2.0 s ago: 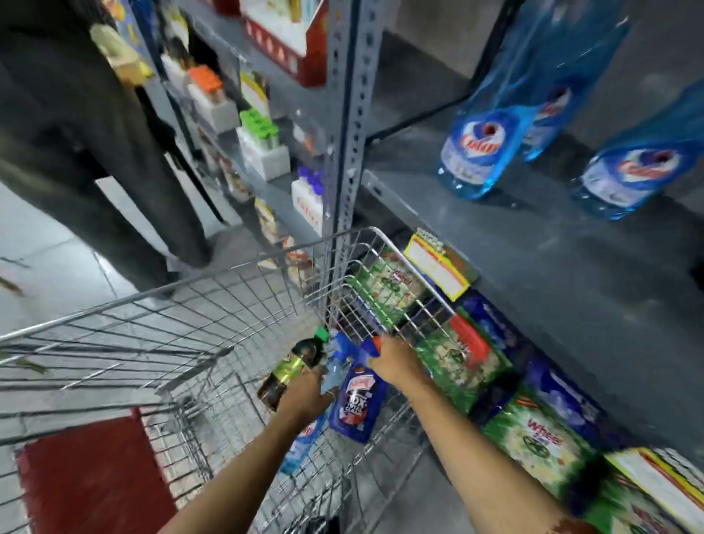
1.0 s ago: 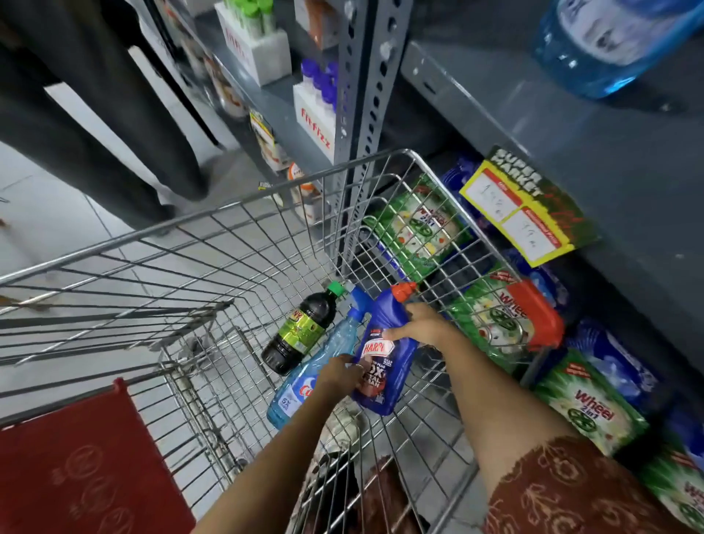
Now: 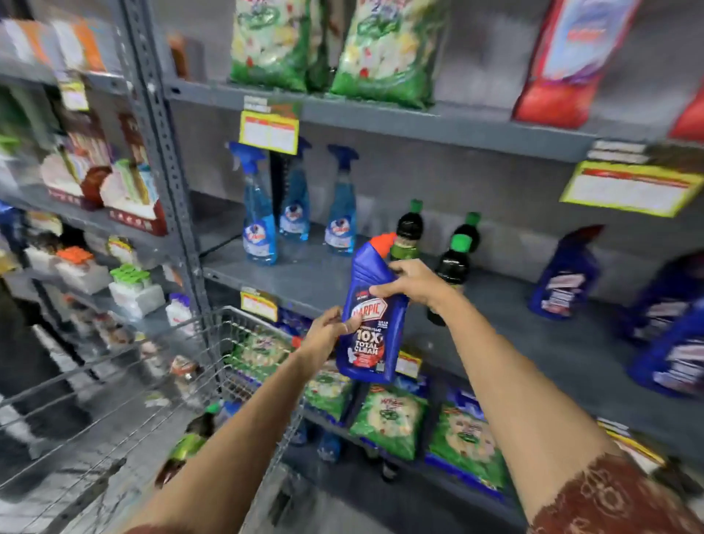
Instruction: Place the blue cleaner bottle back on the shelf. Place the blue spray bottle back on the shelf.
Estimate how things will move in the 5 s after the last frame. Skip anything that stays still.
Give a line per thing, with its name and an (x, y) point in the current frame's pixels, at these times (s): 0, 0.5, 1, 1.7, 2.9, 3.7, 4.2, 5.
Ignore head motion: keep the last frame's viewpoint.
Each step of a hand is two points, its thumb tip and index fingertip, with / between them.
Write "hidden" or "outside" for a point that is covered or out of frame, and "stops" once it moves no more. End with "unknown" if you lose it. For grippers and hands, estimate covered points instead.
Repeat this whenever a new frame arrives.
blue Harpic cleaner bottle: (372, 314) (533, 320) (573, 308) (565, 310) stops
blue Colin spray bottle: (229, 412) (229, 412) (229, 412) (229, 412) (208, 473) (218, 489) (221, 402) (353, 302)
left hand: (358, 323)/(358, 319) (517, 333)/(507, 327) (555, 325)/(545, 316) (444, 333)/(436, 331) (192, 480)/(179, 487) (202, 508)/(187, 528) (204, 426)/(198, 434) (348, 326)/(331, 326)
right hand: (372, 297)/(372, 287) (537, 316)/(538, 292) (574, 311)/(585, 282) (519, 325)/(528, 314) (213, 438)/(221, 434) (214, 469)/(232, 460) (220, 383)/(233, 375) (353, 279)/(371, 272)

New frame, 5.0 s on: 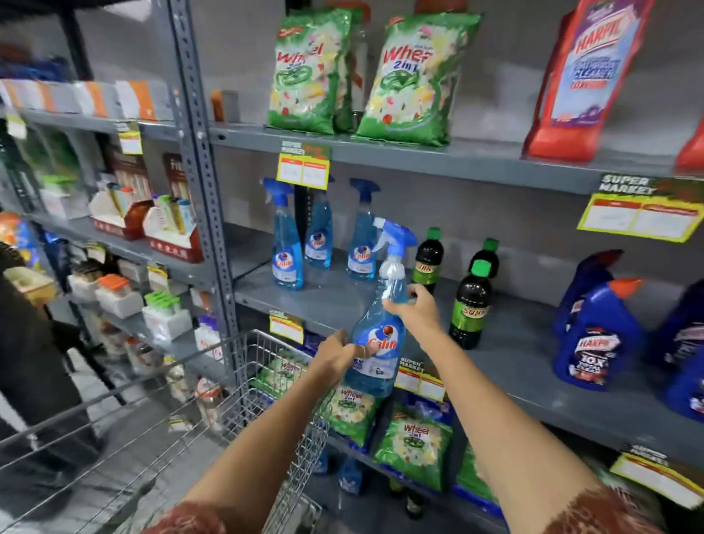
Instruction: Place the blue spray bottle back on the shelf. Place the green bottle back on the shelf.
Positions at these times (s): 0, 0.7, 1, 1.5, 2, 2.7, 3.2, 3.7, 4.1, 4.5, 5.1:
blue Colin spray bottle: (381, 325) (352, 273) (342, 261) stops
dark Sunny bottle with green cap: (222, 468) (222, 468) (222, 468) (222, 468) (222, 468) (222, 468) (219, 475) (213, 468) (213, 409) (276, 338) (390, 314)
left hand: (378, 348)/(360, 347) (349, 295)/(337, 291) (337, 287)/(326, 281) (323, 294)/(310, 287) (271, 350)/(262, 354) (191, 461)/(185, 465) (213, 504)/(200, 503) (220, 497)/(198, 497) (233, 438)/(207, 441) (300, 371)/(271, 372) (410, 351)/(376, 348)
right hand: (381, 302)/(398, 296) (347, 265)/(364, 250) (336, 257)/(354, 245) (341, 269)/(359, 250) (320, 318)/(327, 308) (230, 399)/(233, 397) (220, 456)/(242, 444) (204, 463)/(236, 446) (207, 400)/(219, 389) (268, 324)/(277, 313) (379, 296)/(390, 281)

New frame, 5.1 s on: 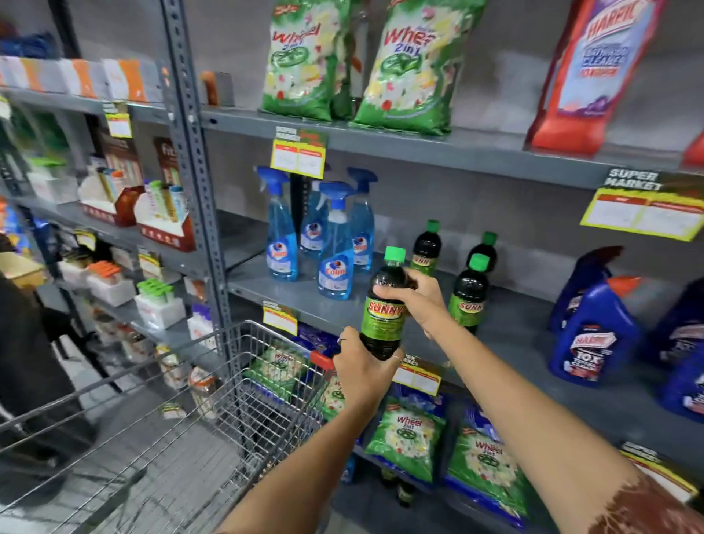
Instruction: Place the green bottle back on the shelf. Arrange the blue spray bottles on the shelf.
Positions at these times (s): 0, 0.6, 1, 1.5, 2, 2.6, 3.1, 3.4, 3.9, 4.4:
dark Sunny bottle with green cap: (385, 308) (402, 285) (402, 281) stops
left hand: (404, 346)/(370, 342) (415, 318)/(390, 308) (413, 315)/(391, 304) (406, 323)/(390, 296) (409, 316)/(391, 295) (375, 312)/(368, 293) (297, 278)/(283, 269) (298, 275)/(274, 259) (298, 271)/(273, 254) (301, 272)/(270, 258)
right hand: (374, 290)/(386, 274) (388, 279)/(406, 259) (392, 279)/(414, 257) (452, 303)/(477, 303) (442, 326)/(475, 314) (434, 327)/(458, 317) (346, 295)/(357, 283) (327, 288)/(348, 276) (321, 290)/(341, 280) (324, 293)/(349, 278)

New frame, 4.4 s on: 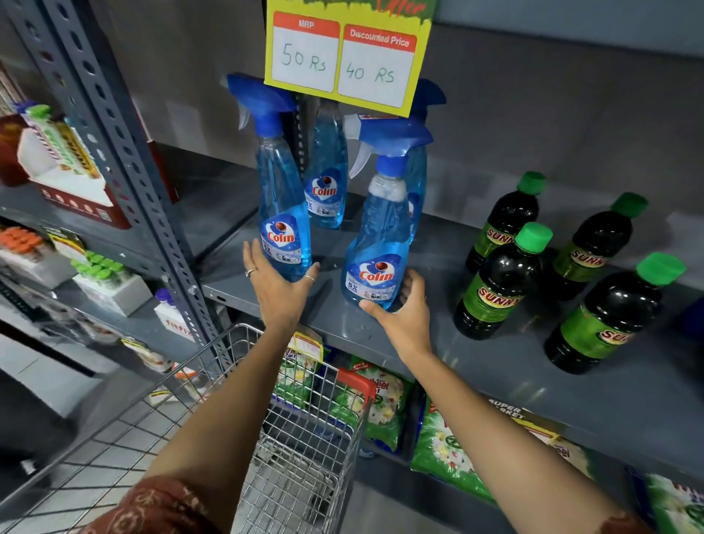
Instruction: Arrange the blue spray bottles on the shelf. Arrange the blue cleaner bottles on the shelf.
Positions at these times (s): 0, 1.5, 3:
blue Colin spray bottle: (381, 231) (404, 266) (404, 266)
blue Colin spray bottle: (282, 198) (437, 302) hidden
left hand: (318, 266)/(265, 244) outside outside
right hand: (362, 303)/(397, 273) outside outside

